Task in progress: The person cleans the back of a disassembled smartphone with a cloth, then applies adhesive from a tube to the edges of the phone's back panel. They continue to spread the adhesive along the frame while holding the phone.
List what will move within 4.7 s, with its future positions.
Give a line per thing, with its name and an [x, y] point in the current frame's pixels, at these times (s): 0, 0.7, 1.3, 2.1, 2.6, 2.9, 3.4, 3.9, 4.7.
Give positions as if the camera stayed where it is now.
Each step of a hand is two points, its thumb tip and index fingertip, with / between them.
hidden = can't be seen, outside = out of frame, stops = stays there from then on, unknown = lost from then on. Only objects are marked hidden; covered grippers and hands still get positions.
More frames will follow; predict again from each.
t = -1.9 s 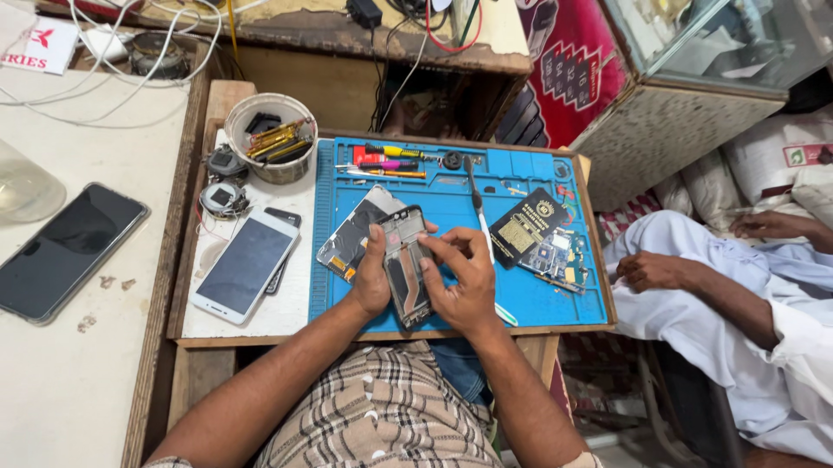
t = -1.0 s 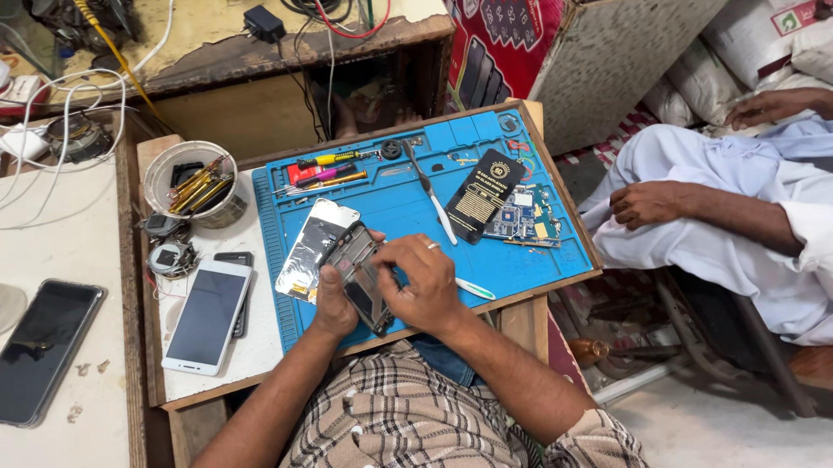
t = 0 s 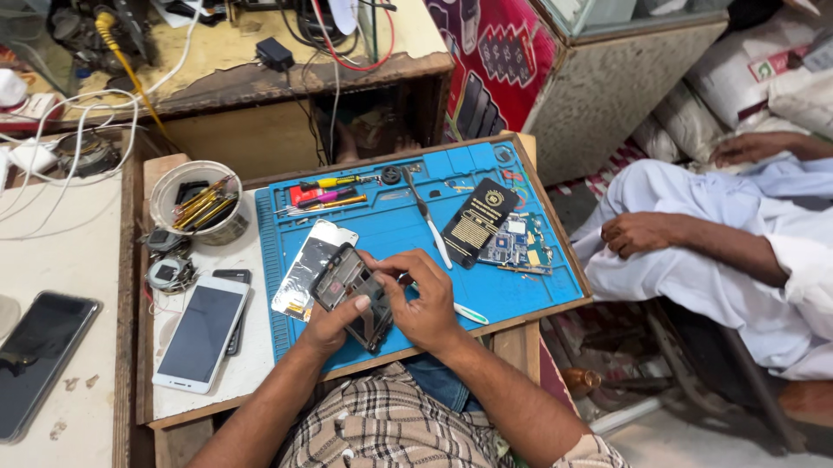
disassembled smartphone frame: [354, 295] [327, 290] [340, 289] [336, 286] [338, 290] [334, 291] [325, 288] [329, 285] [316, 282]
left hand: [363, 301]/[370, 263] [327, 282]/[344, 254] [341, 289]/[354, 254] [341, 283]/[352, 247] [338, 289]/[352, 256] [331, 285]/[348, 259] [322, 279]/[337, 253] [328, 276]/[337, 248] [290, 267]/[324, 243]
right hand: [377, 277]/[380, 264] [362, 296]/[366, 283] [365, 291]/[367, 282] [363, 287]/[370, 283] [375, 279]/[378, 288] [371, 280]/[373, 282] [358, 310]/[363, 288] [363, 289]/[368, 286] [348, 312]/[354, 301]

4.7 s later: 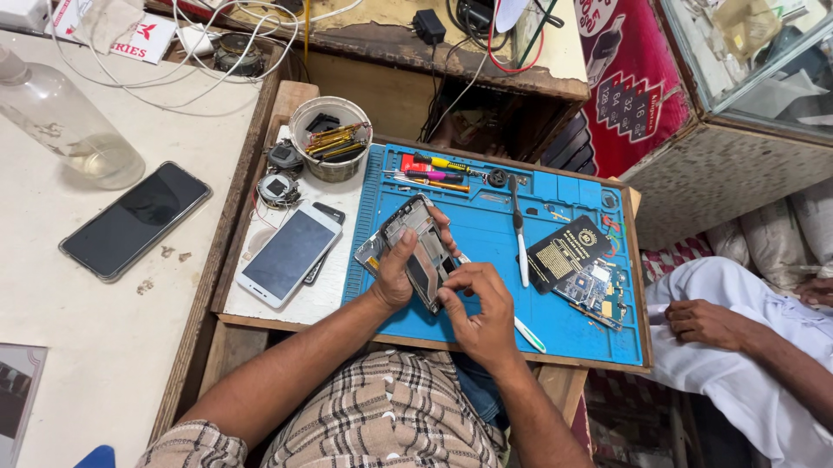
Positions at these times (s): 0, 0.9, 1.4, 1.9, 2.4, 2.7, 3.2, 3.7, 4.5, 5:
disassembled smartphone frame: [423, 252] [423, 251] [421, 248] [418, 251] [412, 257] [412, 260] [414, 261] [422, 262] [461, 257] [448, 266]
left hand: [411, 230]/[441, 219] [400, 225]/[446, 219] [394, 227]/[436, 223] [394, 233]/[435, 223] [387, 225]/[437, 222] [379, 219]/[435, 223] [372, 219]/[439, 225] [397, 232]/[445, 227] [444, 254]/[461, 224] [445, 263]/[475, 244]
right hand: [439, 291]/[448, 283] [451, 288]/[455, 283] [449, 289]/[456, 268] [434, 292]/[442, 267] [431, 300]/[432, 275] [429, 306]/[432, 282] [430, 311]/[434, 293] [442, 306]/[459, 283] [470, 310]/[481, 270] [492, 300]/[454, 279]

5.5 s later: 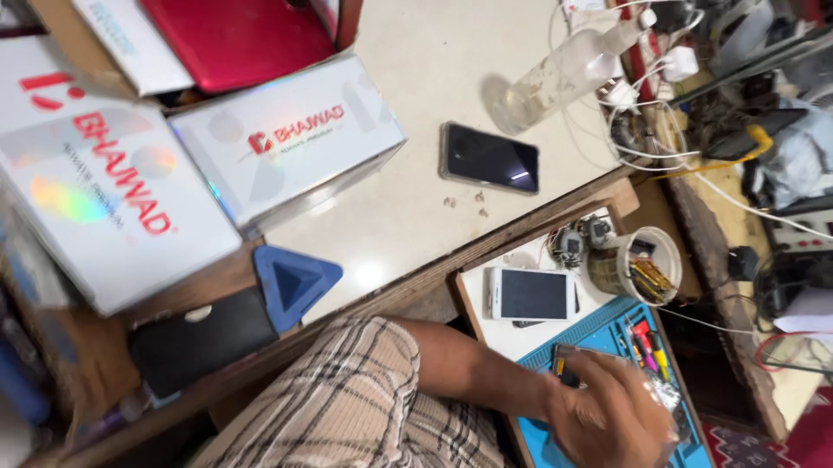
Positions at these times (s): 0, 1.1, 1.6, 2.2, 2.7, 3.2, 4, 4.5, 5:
disassembled smartphone frame: [638, 383] [655, 455] [653, 438] [652, 429] [647, 436] [646, 426] stops
white and blue adhesive tube: hidden hidden outside outside outside [654, 463] stops
left hand: [643, 438]/[647, 446] [667, 439]/[675, 448] [685, 454]/[681, 460] outside/[689, 432] outside/[684, 444] [673, 454]/[682, 431] stops
right hand: [544, 365]/[567, 347] [374, 112]/[376, 89] outside outside outside outside outside outside outside

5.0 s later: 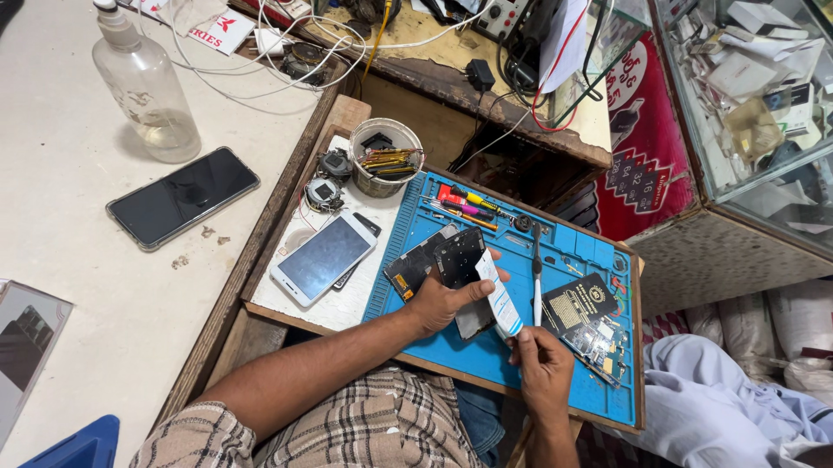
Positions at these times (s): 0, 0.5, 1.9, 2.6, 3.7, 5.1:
disassembled smartphone frame: [467, 279] [453, 269] [451, 264] [452, 263] [458, 271] [448, 271]
white and blue adhesive tube: [498, 295] [487, 279] [487, 275] [486, 272] [491, 281] [476, 279]
left hand: [491, 284]/[496, 258] [475, 261]/[480, 241] [479, 264]/[477, 235] [475, 256]/[476, 235] [487, 277]/[483, 247] [459, 243]/[472, 237]
right hand: [524, 333]/[513, 331] [515, 333]/[516, 321] [521, 319]/[525, 314] [519, 324]/[526, 317] [518, 320]/[524, 321] [525, 344]/[521, 348]

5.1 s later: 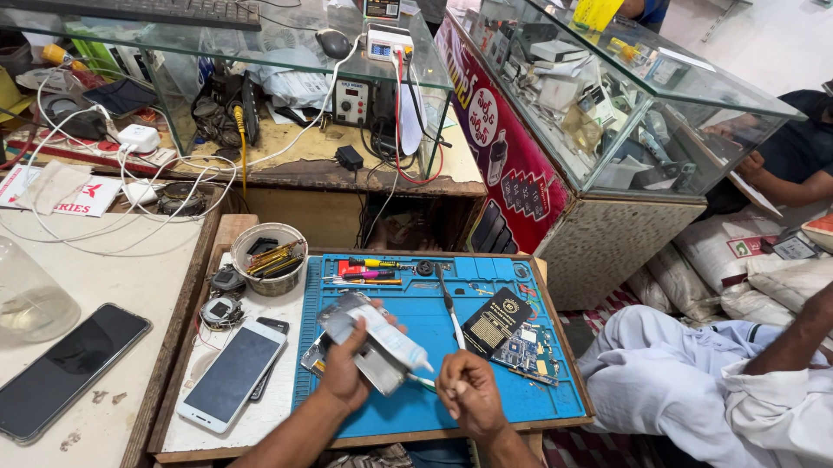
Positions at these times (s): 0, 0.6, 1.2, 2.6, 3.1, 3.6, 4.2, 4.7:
disassembled smartphone frame: [363, 343] [358, 332] [360, 334] [365, 332] [373, 340] [383, 349] stops
white and blue adhesive tube: [392, 339] [388, 332] [396, 332] [398, 330] [408, 344] [486, 319] [479, 325] [473, 330]
left hand: [360, 314]/[377, 303] [368, 319]/[376, 296] [377, 327]/[376, 299] [387, 325]/[378, 298] [405, 345]/[396, 309] [395, 337]/[403, 317] [399, 346]/[419, 329] [404, 347]/[419, 334]
right hand: [455, 381]/[455, 386] [449, 363]/[448, 363] [449, 365]/[448, 361] [438, 362]/[440, 359] [415, 373]/[422, 342] [460, 336]/[457, 328] [475, 325]/[455, 329] [492, 320]/[464, 323]

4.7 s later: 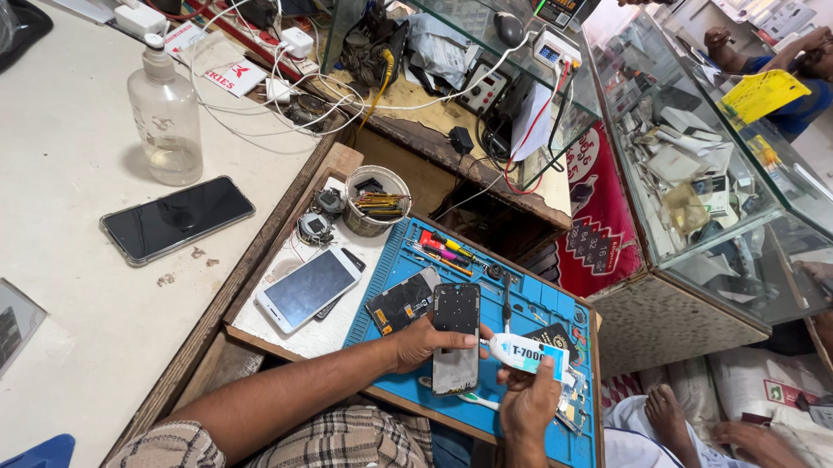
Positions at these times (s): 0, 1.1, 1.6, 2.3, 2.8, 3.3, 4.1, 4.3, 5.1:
disassembled smartphone frame: [456, 338] [458, 344] [457, 348] [450, 327] [444, 319] [442, 323] [439, 322] [464, 337] [459, 330]
white and blue adhesive tube: [528, 356] [523, 380] [522, 387] [549, 348] [548, 364] [518, 356] [514, 357] [536, 370] [537, 366]
left hand: [475, 343]/[486, 336] [473, 351]/[487, 347] [472, 348]/[486, 343] [429, 275]/[481, 309] [420, 266]/[473, 300] [418, 269]/[471, 303] [422, 268]/[474, 307] [440, 270]/[493, 314] [428, 269]/[485, 308]
right hand: [552, 357]/[522, 345] [523, 360]/[513, 354] [524, 368]/[489, 365] [557, 327]/[515, 316] [562, 351]/[513, 337] [510, 333]/[474, 330] [516, 338]/[482, 334] [525, 344]/[497, 334] [529, 341]/[495, 331]

